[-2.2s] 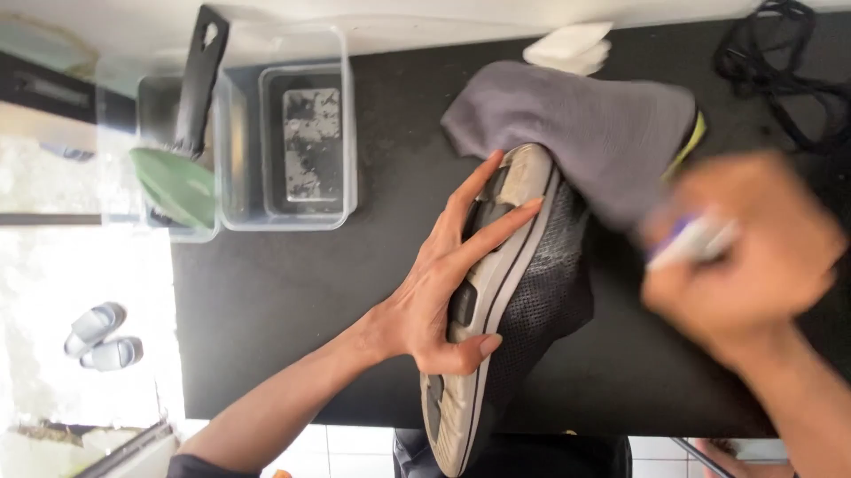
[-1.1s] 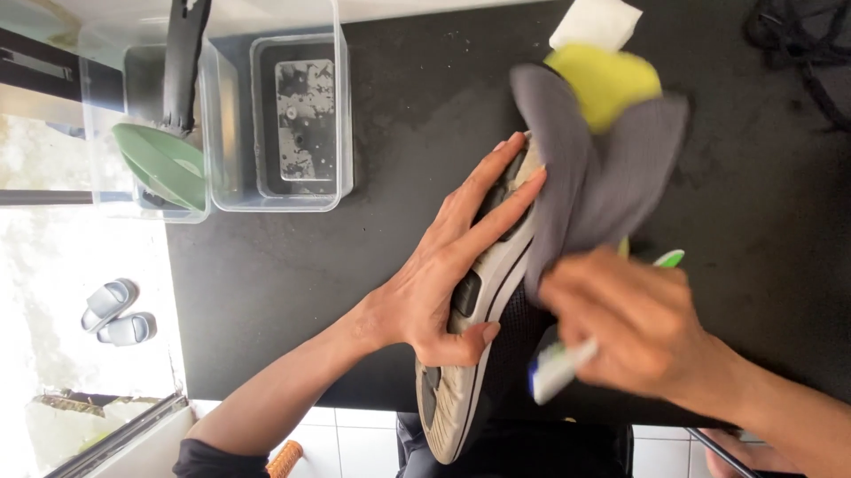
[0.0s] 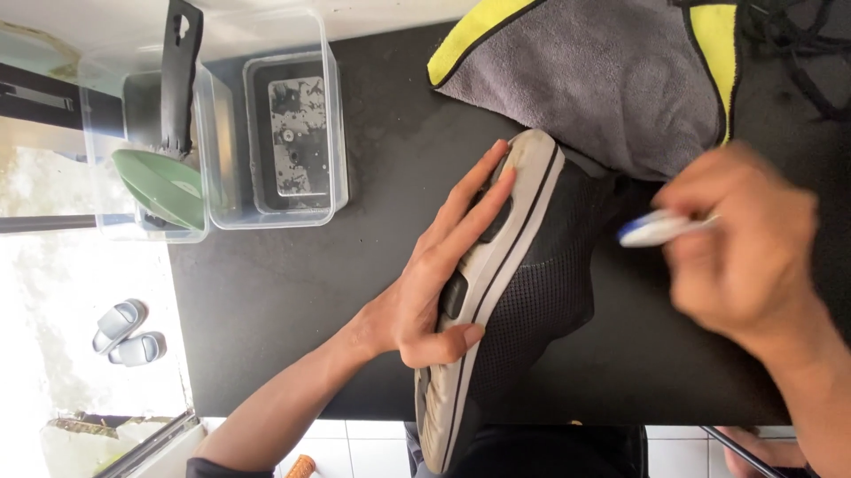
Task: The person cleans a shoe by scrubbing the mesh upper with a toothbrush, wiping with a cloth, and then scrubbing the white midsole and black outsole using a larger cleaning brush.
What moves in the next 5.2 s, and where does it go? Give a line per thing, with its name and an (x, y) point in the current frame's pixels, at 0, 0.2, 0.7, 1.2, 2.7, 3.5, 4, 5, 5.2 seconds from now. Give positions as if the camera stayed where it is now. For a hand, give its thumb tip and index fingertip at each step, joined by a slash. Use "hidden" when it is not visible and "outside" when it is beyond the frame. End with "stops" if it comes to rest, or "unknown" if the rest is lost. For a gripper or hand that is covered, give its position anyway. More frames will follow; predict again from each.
black mesh sneaker with white sole: (512, 285) (516, 289) (508, 284) (504, 280) (525, 285) (460, 350) (501, 305) (495, 288) (495, 290)
white and green toothbrush: (691, 223) (647, 244) (625, 295) (672, 221) (728, 172) (595, 335) (635, 288) (616, 329) (643, 297)
grey and yellow microfiber cloth: (605, 82) (605, 82) (605, 82) (605, 82) (605, 82) (499, 206) (583, 158) (590, 226) (598, 206)
left hand: (479, 327)/(508, 175) (485, 334)/(520, 185) (483, 327)/(518, 180) (482, 324)/(516, 178) (492, 325)/(534, 182) (474, 323)/(482, 282) (492, 336)/(536, 194) (482, 330)/(530, 185) (480, 335)/(532, 188)
right hand: (660, 246)/(666, 213) (567, 265)/(618, 266) (532, 330)/(591, 315) (560, 277)/(627, 266) (611, 187)/(663, 200) (562, 345)/(562, 358) (624, 236)/(600, 225) (566, 314)/(572, 325) (564, 278)/(611, 306)

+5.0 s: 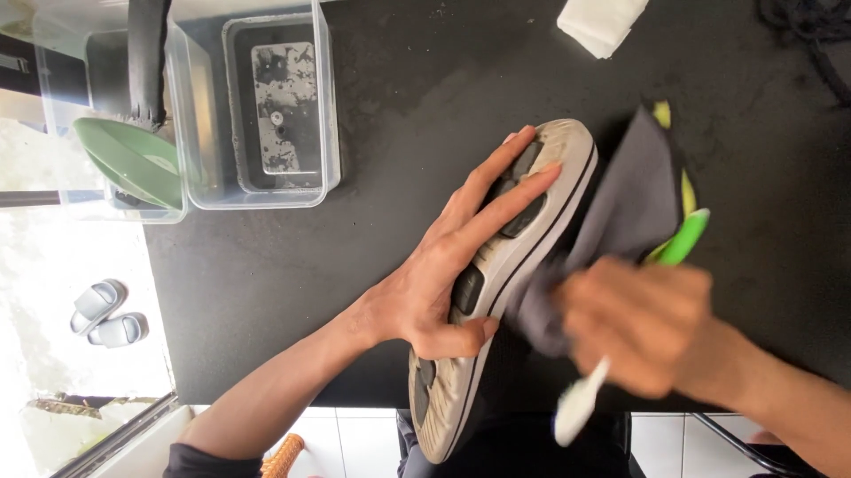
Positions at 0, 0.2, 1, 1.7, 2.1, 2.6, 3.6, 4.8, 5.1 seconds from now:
black mesh sneaker with white sole: (503, 281) (502, 283) (492, 283) (496, 281) (498, 280) (522, 310) (510, 326) (459, 343) (446, 348)
white and green toothbrush: (628, 325) (655, 291) (648, 318) (628, 298) (630, 287) (748, 163) (670, 271) (600, 85) (586, 47)
grey and yellow microfiber cloth: (625, 219) (630, 196) (614, 232) (616, 205) (620, 201) (694, 100) (691, 162) (684, 254) (684, 254)
left hand: (486, 325)/(545, 171) (484, 330)/(547, 174) (488, 327)/(547, 171) (486, 327)/(549, 173) (481, 329)/(547, 173) (489, 331)/(554, 182) (486, 342)/(557, 189) (469, 357)/(521, 201) (443, 358)/(513, 196)
right hand: (575, 310)/(579, 320) (571, 271)/(619, 300) (532, 341)/(520, 310) (529, 327)/(532, 312) (541, 317)/(529, 302) (689, 165)/(653, 146) (666, 239)/(627, 247) unknown

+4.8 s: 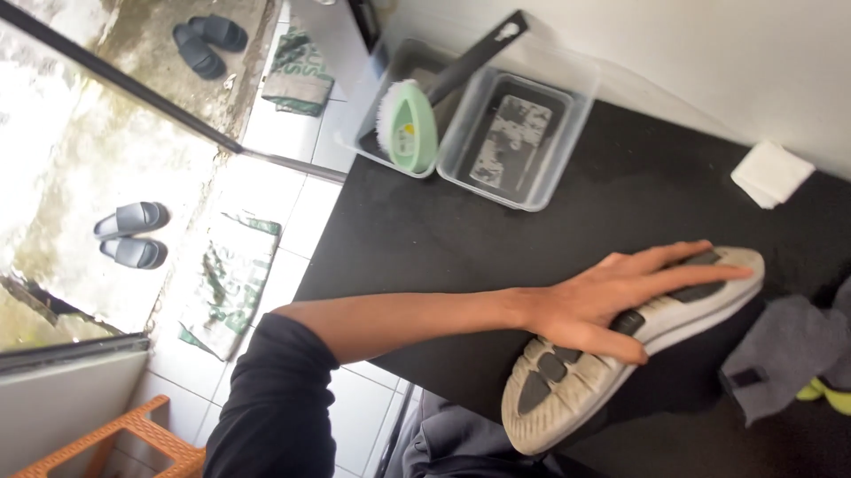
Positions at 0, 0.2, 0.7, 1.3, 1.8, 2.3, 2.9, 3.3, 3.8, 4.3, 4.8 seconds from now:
black mesh sneaker with white sole: (636, 352) (615, 354) (612, 354) (616, 356) (620, 358) (627, 359) (621, 355) (630, 356) (677, 339) (703, 369) (772, 371)
white and green toothbrush: (794, 221) (790, 195) (470, 65) (499, 82) (500, 101) (568, 103) (545, 172) (623, 159) outside outside outside
pale green scrub brush: (408, 127) (408, 127) (408, 127) (392, 138) stops
left hand: (652, 361)/(735, 266) (631, 353)/(724, 262) (653, 355)/(715, 274) (640, 352)/(710, 268) (647, 356)/(709, 268) (656, 357)/(718, 277) (648, 354)/(708, 267) (642, 346)/(715, 264) (650, 310)/(775, 241) (761, 387)/(813, 267) (772, 381)/outside

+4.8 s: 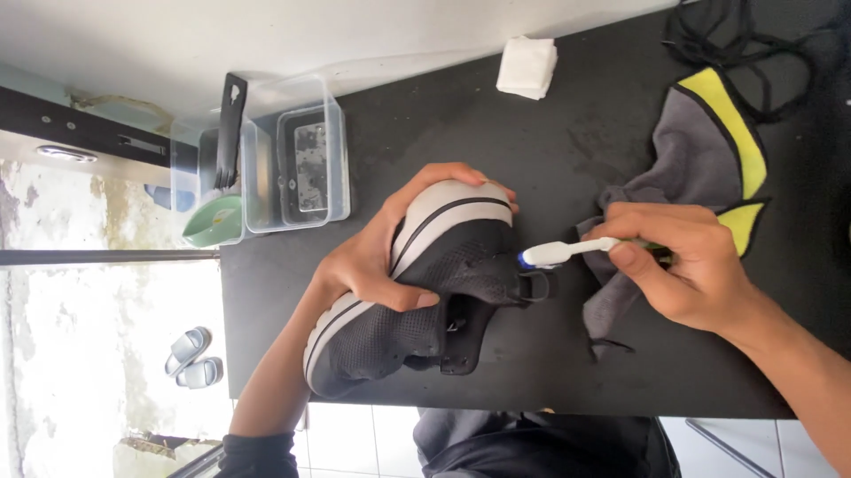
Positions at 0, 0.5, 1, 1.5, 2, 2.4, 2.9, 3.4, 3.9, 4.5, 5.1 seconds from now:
black mesh sneaker with white sole: (419, 295) (386, 266) (403, 259) (405, 273) (404, 265) (394, 266) (387, 267) (386, 278) (384, 279) (388, 268) (396, 269)
white and green toothbrush: (614, 246) (570, 233) (565, 226) (538, 214) (546, 212) (558, 197) (542, 217) (527, 245) (540, 248) (544, 246) (571, 199)
left hand: (440, 298)/(483, 182) (418, 263)/(439, 146) (429, 258)/(478, 175) (424, 269)/(495, 211) (424, 264)/(491, 210) (421, 266)/(490, 213) (418, 269)/(485, 214) (423, 276)/(491, 223) (422, 277)/(490, 226) (411, 266)/(481, 218) (417, 267)/(480, 222)
right hand: (613, 247)/(589, 241) (564, 234)/(557, 204) (531, 251)/(581, 236) (525, 230)/(553, 231) (532, 236)/(564, 229) (534, 227)/(569, 209) (515, 256)/(552, 227) (496, 280)/(538, 254) (515, 285)/(545, 260) (521, 289)/(553, 251) (537, 242)/(586, 210)

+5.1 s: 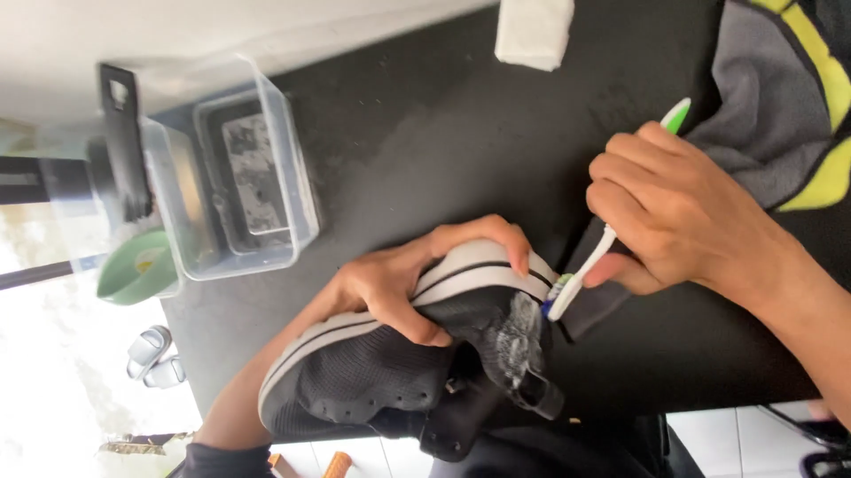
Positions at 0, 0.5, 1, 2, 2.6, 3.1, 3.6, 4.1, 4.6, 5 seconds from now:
black mesh sneaker with white sole: (415, 356) (412, 366) (408, 348) (399, 341) (401, 339) (396, 339) (401, 354) (386, 354) (387, 349) (392, 344)
white and green toothbrush: (618, 219) (588, 280) (613, 226) (639, 214) (615, 238) (613, 238) (591, 266) (664, 216) (594, 267) (592, 272)
left hand: (443, 348)/(518, 276) (448, 365)/(528, 302) (433, 344)/(518, 260) (421, 324)/(495, 229) (432, 321)/(500, 232) (428, 322)/(496, 229) (431, 336)/(506, 244) (425, 324)/(482, 227) (432, 313)/(482, 211) (431, 312)/(480, 214)
right hand: (586, 285)/(629, 225) (567, 381)/(587, 287) (579, 307)/(601, 230) (609, 319)/(623, 220) (583, 321)/(617, 240) (588, 317)/(619, 233) (570, 354)/(598, 268) (617, 260)/(664, 217) (600, 275)/(591, 256) (612, 269)/(616, 273)

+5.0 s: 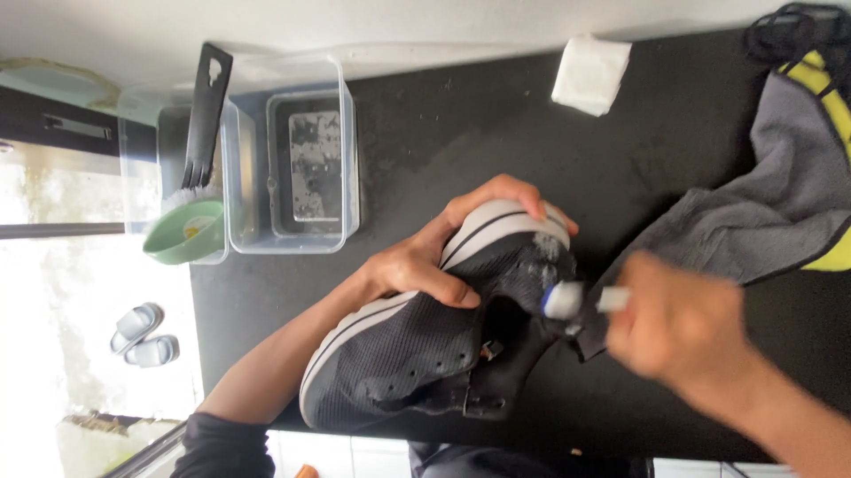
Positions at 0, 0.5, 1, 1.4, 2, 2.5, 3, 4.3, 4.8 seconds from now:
black mesh sneaker with white sole: (439, 325) (437, 326) (437, 320) (432, 323) (457, 334) (459, 334) (453, 331) (439, 339) (441, 340)
white and green toothbrush: (614, 299) (610, 289) (707, 241) (712, 278) (636, 257) (632, 271) (711, 251) (707, 373) (726, 381)
grey and yellow microfiber cloth: (765, 199) (765, 199) (765, 199) (765, 199) (765, 199) (765, 199) (765, 199) (658, 244) (656, 249)
left hand: (478, 302)/(539, 219) (473, 302)/(541, 218) (479, 298)/(540, 214) (476, 306)/(544, 218) (495, 316)/(571, 248) (489, 318)/(570, 249) (485, 315)/(568, 243) (488, 325)/(572, 231) (487, 330)/(570, 247)
right hand: (634, 298)/(637, 303) (622, 288)/(641, 304) (732, 226)/(725, 240) (722, 277)/(694, 283) (622, 296)/(640, 274) (595, 326)/(629, 286) (661, 331)/(689, 247) (653, 319)/(621, 280) (662, 332)/(648, 290)

